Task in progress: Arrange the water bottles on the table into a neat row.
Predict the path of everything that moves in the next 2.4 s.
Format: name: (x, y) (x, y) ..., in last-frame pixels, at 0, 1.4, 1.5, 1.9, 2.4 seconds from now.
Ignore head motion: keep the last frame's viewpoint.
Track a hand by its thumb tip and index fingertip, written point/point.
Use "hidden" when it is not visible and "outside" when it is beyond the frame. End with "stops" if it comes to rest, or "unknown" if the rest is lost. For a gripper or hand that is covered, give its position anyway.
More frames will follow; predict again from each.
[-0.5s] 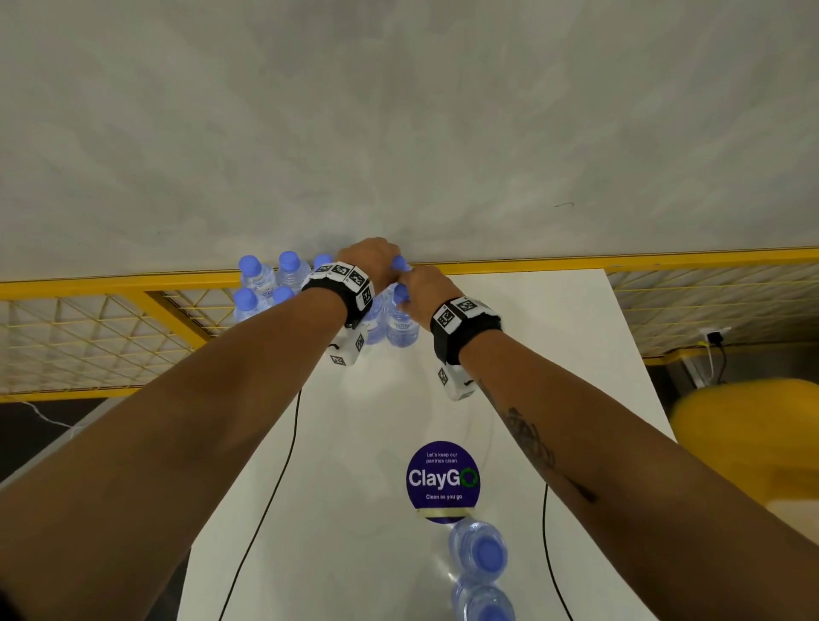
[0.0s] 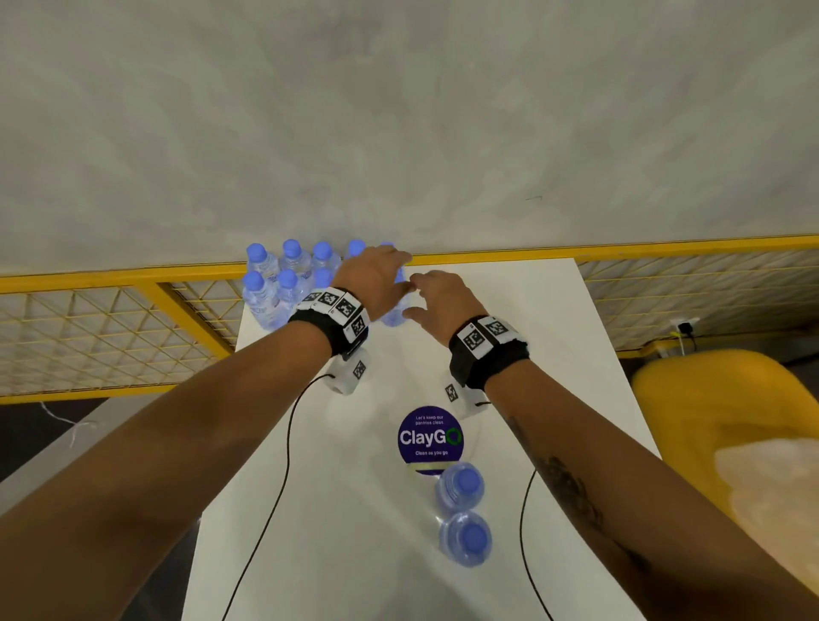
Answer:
small water bottle with blue cap: (459, 488) (451, 288) (448, 286) (436, 278) (423, 268)
left hand: (409, 282)/(404, 267) (455, 269)/(456, 261) unknown
right hand: (406, 312)/(413, 292) (470, 543)/(470, 524) unknown

